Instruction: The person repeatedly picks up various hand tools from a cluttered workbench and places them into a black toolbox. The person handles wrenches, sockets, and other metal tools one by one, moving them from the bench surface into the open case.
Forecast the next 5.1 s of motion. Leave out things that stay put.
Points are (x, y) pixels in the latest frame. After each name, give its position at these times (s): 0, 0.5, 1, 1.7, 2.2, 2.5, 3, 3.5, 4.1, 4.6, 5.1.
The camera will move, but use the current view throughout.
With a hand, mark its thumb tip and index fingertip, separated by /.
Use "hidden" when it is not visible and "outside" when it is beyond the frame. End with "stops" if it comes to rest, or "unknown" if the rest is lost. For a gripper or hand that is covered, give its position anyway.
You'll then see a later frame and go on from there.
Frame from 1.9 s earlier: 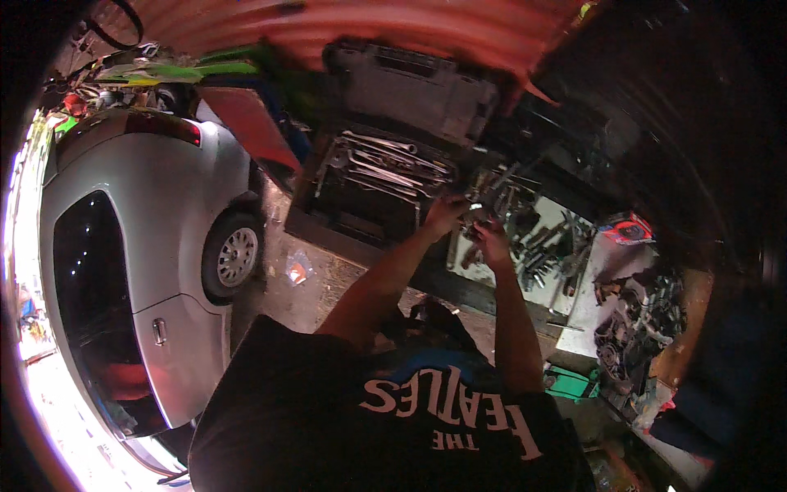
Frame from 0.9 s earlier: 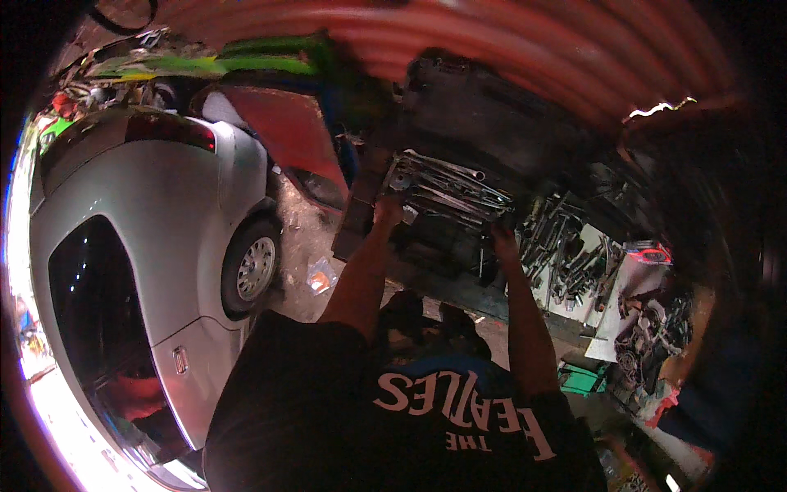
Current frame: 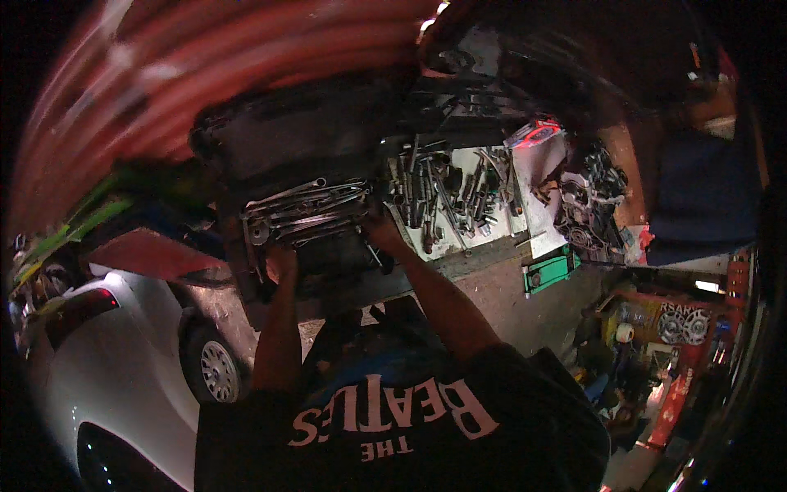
left hand: (285, 244)/(281, 246) (331, 224)/(326, 223) (385, 229)/(378, 223) (376, 243)/(367, 231) (372, 246)/(364, 242) (378, 241)/(371, 233) (379, 242)/(372, 236) (378, 241)/(369, 229) (382, 235)/(378, 224) (383, 241)/(375, 235) (384, 242)/(375, 236)
right hand: (363, 227)/(358, 216) (366, 224)/(367, 219) (451, 225)/(449, 223) (477, 202)/(475, 196) (473, 205)/(475, 187) (473, 205)/(474, 185) (481, 198)/(480, 193) (471, 201)/(469, 200) (444, 187)/(440, 183) (461, 198)/(455, 188) (457, 182)/(461, 178)

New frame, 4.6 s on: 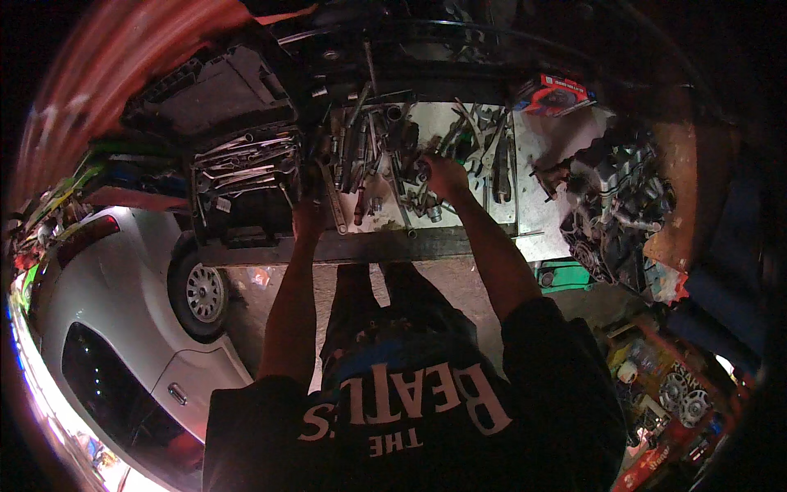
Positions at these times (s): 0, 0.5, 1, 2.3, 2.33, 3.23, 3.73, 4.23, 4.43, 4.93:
short steel socket: (422, 169) hidden hidden (398, 180) (390, 181) (331, 184) (280, 173) hidden hidden hidden
left hand: (322, 204)/(316, 196) (323, 206)/(317, 197) (322, 207)/(315, 202) (392, 183)/(387, 173) (388, 185)/(384, 175) (327, 183)/(332, 171) (280, 189)/(277, 166) (249, 204)/(248, 199) stops
right hand: (429, 172)/(426, 158) (430, 151)/(439, 146) (415, 160)/(427, 148) (402, 171)/(402, 171) (401, 169)/(399, 171) (375, 176)/(370, 174) (316, 179)/(305, 170) (328, 178)/(329, 174) (338, 183)/(341, 181) (358, 197)/(356, 198)

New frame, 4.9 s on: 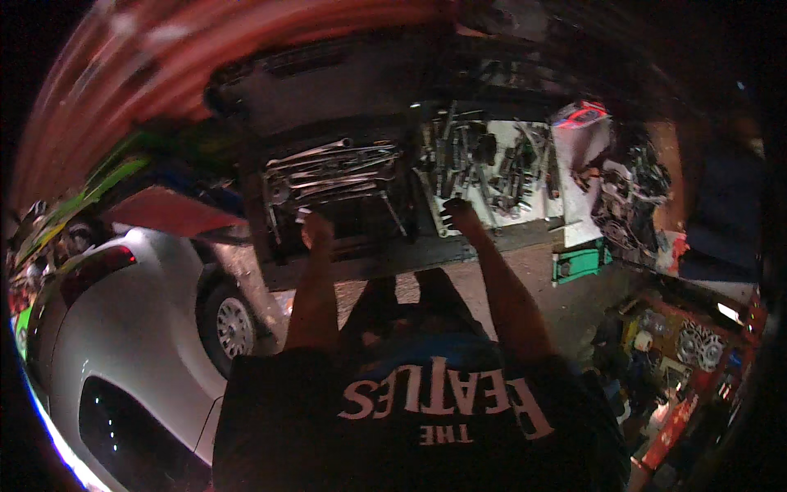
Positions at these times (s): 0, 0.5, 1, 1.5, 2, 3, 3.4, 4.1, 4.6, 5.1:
small socket with bit: hidden hidden hidden hidden (484, 181) (482, 170) (470, 164) (425, 166) (403, 166) (388, 167)
left hand: (323, 220)/(317, 219) (326, 213)/(319, 215) (454, 190)/(451, 179) (459, 187)/(454, 189) (480, 186)/(473, 177) (476, 176)/(467, 166) (463, 169)/(455, 159) (420, 172)/(413, 161) (394, 172)/(387, 161) (379, 172)/(373, 163)
right hand: (448, 203)/(443, 204) (456, 213)/(456, 212) (476, 207)/(471, 205) (525, 203)/(518, 206) (496, 184)/(493, 175) (492, 169)/(491, 162) (479, 166)/(478, 156) (436, 164)/(437, 159) (411, 165)/(414, 157) (396, 165)/(400, 157)

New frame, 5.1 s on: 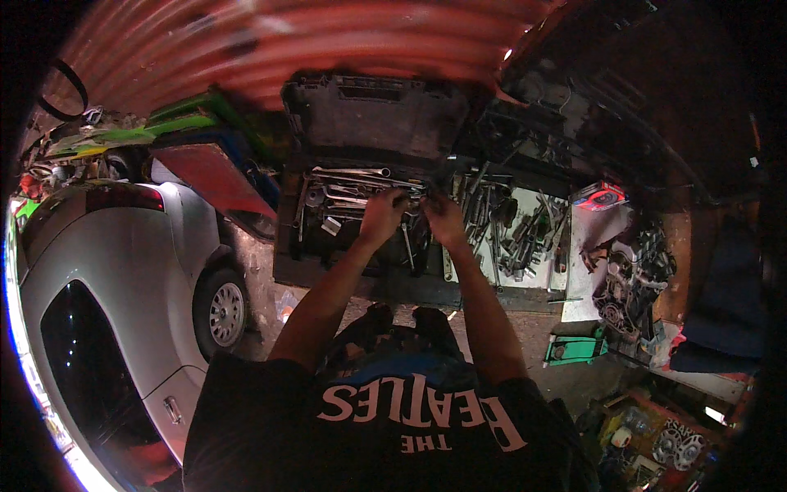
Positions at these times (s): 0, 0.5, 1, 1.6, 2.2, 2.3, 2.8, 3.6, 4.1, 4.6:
small socket with bit: (416, 200) (407, 200) (400, 198) (397, 200) (398, 203) (399, 203) (397, 204) (394, 205) hidden hidden
left hand: (407, 202)/(404, 193) (397, 200)/(394, 189) (390, 200)/(385, 192) (389, 203)/(385, 194) (390, 203)/(387, 192) (391, 204)/(388, 193) (388, 206)/(386, 198) (387, 203)/(383, 195) (340, 227)/(333, 225) (354, 225)/(349, 226)
right hand: (423, 200)/(428, 196) (414, 202)/(418, 196) (414, 202)/(417, 192) (405, 201)/(412, 191) (405, 204)/(411, 199) (407, 204)/(413, 199) (407, 203)/(414, 198) (401, 202)/(407, 200) (410, 222)/(412, 215) (450, 249)/(451, 247)

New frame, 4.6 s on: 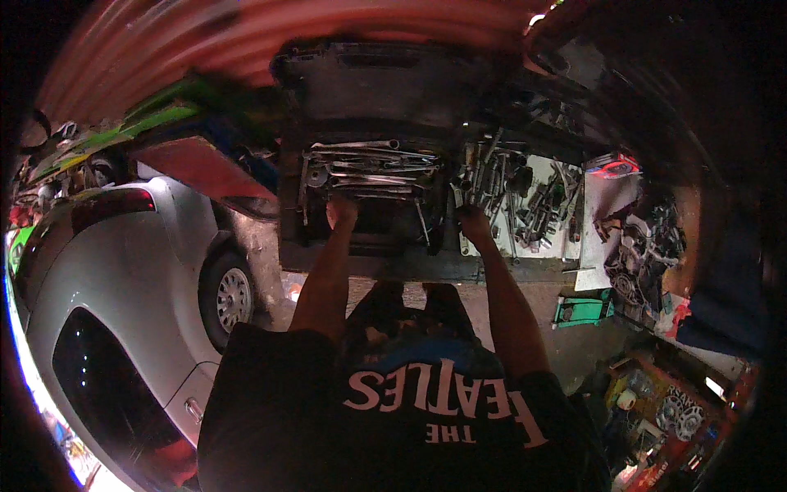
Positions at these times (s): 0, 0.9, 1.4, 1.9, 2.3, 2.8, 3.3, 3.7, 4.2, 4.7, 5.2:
left hand: (352, 201)/(347, 203) (448, 208)/(441, 195) (455, 189)/(442, 184) (491, 206)/(484, 199) (491, 202)/(487, 193) (492, 193)/(486, 180) (510, 183)/(503, 171) (527, 200)/(520, 200) (500, 180)/(494, 173) (503, 180)/(497, 175) (520, 218)/(520, 209)
right hand: (457, 217)/(457, 215) (492, 242)/(492, 237) (515, 243)/(513, 241) (521, 234)/(517, 237) (520, 243)/(518, 237) (522, 242)/(520, 241) (527, 252)/(525, 253) (523, 262)/(522, 256) (526, 249)/(523, 250) (531, 255)/(527, 258) (548, 220)/(541, 212)

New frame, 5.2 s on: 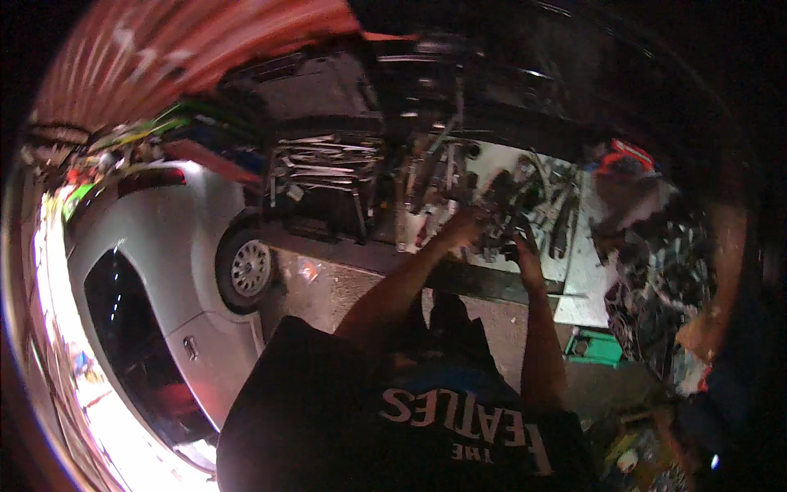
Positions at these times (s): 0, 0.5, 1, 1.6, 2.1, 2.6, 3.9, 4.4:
slim metal socket: hidden (463, 226) (403, 220) hidden hidden hidden hidden hidden
left hand: (485, 225)/(490, 216) (457, 227)/(455, 220) (394, 208)/(393, 200) (299, 226)/(301, 217) (301, 213)/(303, 205) (297, 223)/(300, 215) (421, 201)/(417, 189) (410, 184)/(407, 170)
right hand: (515, 232)/(514, 223) (471, 235)/(473, 229) (408, 234)/(409, 228) (379, 180)/(391, 184) (372, 181)/(386, 184) (376, 184)/(391, 184) (481, 252)/(484, 250) (482, 246)/(487, 247)

